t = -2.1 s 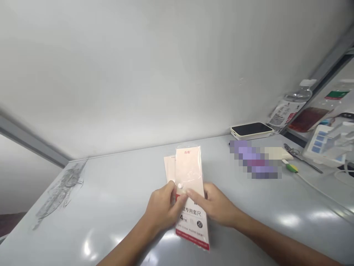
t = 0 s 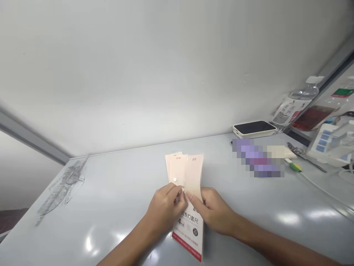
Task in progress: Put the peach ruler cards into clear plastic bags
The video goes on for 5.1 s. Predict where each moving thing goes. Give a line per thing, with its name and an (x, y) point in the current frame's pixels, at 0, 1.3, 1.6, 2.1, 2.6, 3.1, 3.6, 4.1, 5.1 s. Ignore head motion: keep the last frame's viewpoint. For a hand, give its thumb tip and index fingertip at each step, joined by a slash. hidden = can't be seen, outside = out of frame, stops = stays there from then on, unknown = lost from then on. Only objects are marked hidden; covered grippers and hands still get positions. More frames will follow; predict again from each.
peach ruler card: (191, 202) (191, 203) (191, 204) (194, 197) (195, 180) (184, 182) (153, 181) (153, 178) (153, 178)
peach ruler card: (176, 179) (176, 179) (176, 179) (176, 179) (176, 179) (176, 179) (176, 179) (183, 184) (193, 193)
clear plastic snap bag: (191, 202) (191, 203) (191, 203) (195, 196) (195, 179) (197, 177) (224, 170) stops
clear plastic snap bag: (176, 179) (176, 179) (176, 179) (176, 179) (176, 179) (176, 179) (176, 179) (183, 184) (193, 191)
left hand: (180, 193)/(184, 197) (177, 195)/(184, 196) (177, 194)/(183, 196) (176, 186)/(179, 185) (173, 180)/(174, 178) (169, 176)/(170, 184) (144, 172)/(139, 180) (173, 184)/(170, 192) (181, 193)/(185, 193)
right hand: (189, 195)/(192, 210) (189, 197)/(189, 210) (189, 195)/(189, 209) (192, 190)/(190, 200) (197, 178)/(192, 173) (196, 174)/(197, 179) (221, 161)/(226, 160) (208, 164)/(208, 164) (192, 195)/(189, 201)

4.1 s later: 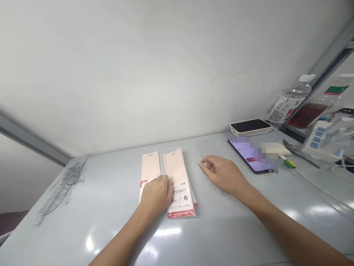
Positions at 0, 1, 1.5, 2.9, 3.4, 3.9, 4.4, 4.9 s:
peach ruler card: (179, 182) (188, 187) (184, 191) (184, 191) (186, 180) (172, 175) (153, 177) (151, 176)
peach ruler card: hidden (172, 175) (172, 175) (172, 175) (172, 175) (172, 175) (172, 175) (180, 177)
clear plastic snap bag: (179, 182) (188, 186) (184, 190) (184, 189) (186, 179) (192, 170) (221, 167) (221, 168)
clear plastic snap bag: hidden (172, 175) (172, 175) (172, 175) (172, 175) (172, 175) (172, 175) (180, 177)
left hand: (171, 183)/(168, 190) (178, 190)/(183, 191) (177, 190)/(179, 194) (176, 188)/(181, 194) (168, 177)/(169, 173) (162, 170)/(159, 178) (159, 171)/(151, 178) (169, 181)/(168, 188)
right hand: (204, 163)/(205, 163) (189, 192)/(186, 198) (184, 191)/(182, 198) (186, 191)/(180, 195) (189, 179)/(185, 187) (198, 164)/(198, 176) (222, 158)/(225, 152) (194, 173)/(193, 170)

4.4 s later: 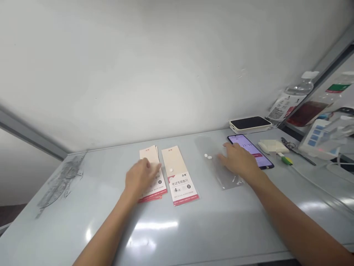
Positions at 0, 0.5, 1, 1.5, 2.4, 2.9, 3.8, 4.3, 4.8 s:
peach ruler card: (179, 174) (179, 173) (185, 184) (188, 190) (186, 189) (185, 172) (152, 174) stops
clear plastic snap bag: (179, 174) (179, 173) (185, 183) (188, 189) (186, 188) (185, 170) (221, 164) stops
left hand: (158, 166)/(150, 173) (168, 176)/(166, 183) (177, 180)/(178, 178) (177, 187)/(176, 194) (175, 184)/(178, 188) (172, 170)/(173, 176) (143, 157)/(136, 170) (158, 168)/(143, 173) (158, 174)/(143, 177)
right hand: (221, 154)/(224, 148) (193, 168)/(192, 165) (185, 184)/(183, 190) (191, 189)/(189, 196) (187, 186)/(186, 193) (189, 171)/(187, 177) (219, 148)/(224, 152) (214, 151)/(225, 154) (210, 159)/(224, 160)

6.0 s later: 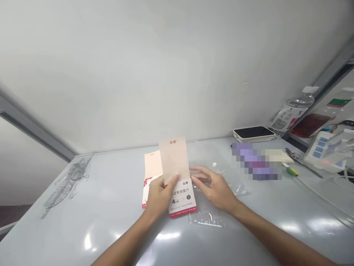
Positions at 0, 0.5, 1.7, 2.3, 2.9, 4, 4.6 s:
peach ruler card: (178, 177) (177, 177) (177, 177) (174, 176) (163, 170) stops
clear plastic snap bag: (202, 184) (207, 188) (206, 178) (203, 181) (200, 182) (197, 188) (191, 189)
left hand: (179, 179)/(180, 188) (177, 175)/(177, 184) (177, 177)/(180, 182) (176, 176)/(179, 187) (166, 171)/(169, 184) (167, 169)/(170, 180) (166, 173)/(166, 190)
right hand: (194, 181)/(189, 173) (191, 188)/(191, 186) (195, 174)/(192, 167) (193, 178)/(190, 174) (191, 181)/(187, 179) (193, 181)/(188, 183) (191, 180)/(182, 183)

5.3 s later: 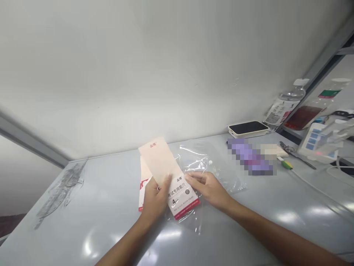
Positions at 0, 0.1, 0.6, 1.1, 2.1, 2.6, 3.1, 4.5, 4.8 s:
peach ruler card: (170, 179) (171, 179) (168, 178) (178, 185) (183, 209) (181, 211) (184, 213) (182, 210) (186, 195)
clear plastic snap bag: (191, 186) (195, 183) (195, 183) (199, 186) (197, 201) (198, 204) (197, 204) (194, 201) (193, 189)
left hand: (171, 177)/(175, 184) (173, 178)/(176, 180) (171, 176)/(176, 186) (181, 185)/(185, 192) (170, 175)/(173, 179) (169, 175)/(168, 170) (163, 172)/(159, 183) (165, 171)/(166, 173) (176, 182)/(177, 192)
right hand: (188, 178)/(178, 176) (189, 175)/(180, 174) (192, 171)/(184, 171) (190, 174)/(183, 170) (187, 193)/(187, 199) (185, 192)/(180, 188) (185, 193)/(179, 179) (184, 191)/(182, 188) (190, 179)/(187, 177)

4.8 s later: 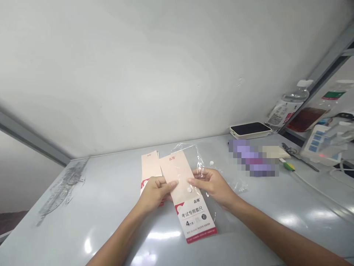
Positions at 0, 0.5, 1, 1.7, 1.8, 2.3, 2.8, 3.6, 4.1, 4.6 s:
peach ruler card: (186, 195) (188, 181) (190, 186) (187, 191) (188, 193) (186, 194) (186, 191) (186, 194) (184, 193) (189, 186)
clear plastic snap bag: (194, 189) (193, 181) (190, 185) (188, 190) (188, 192) (187, 192) (186, 191) (187, 193) (185, 192) (190, 186)
left hand: (177, 182)/(178, 192) (174, 179)/(166, 194) (178, 187)/(172, 200) (179, 185)/(179, 197) (179, 184)/(178, 197) (179, 185)/(178, 196) (177, 182)/(174, 199) (178, 185)/(182, 193) (179, 183)/(180, 194) (166, 178)/(155, 180)
right hand: (191, 179)/(187, 177) (192, 177)/(187, 172) (185, 187)/(182, 190) (187, 193)/(183, 195) (187, 194)/(183, 196) (186, 195)/(181, 198) (187, 192)/(183, 198) (187, 193)/(185, 200) (186, 193)/(182, 199) (189, 184)/(193, 177)

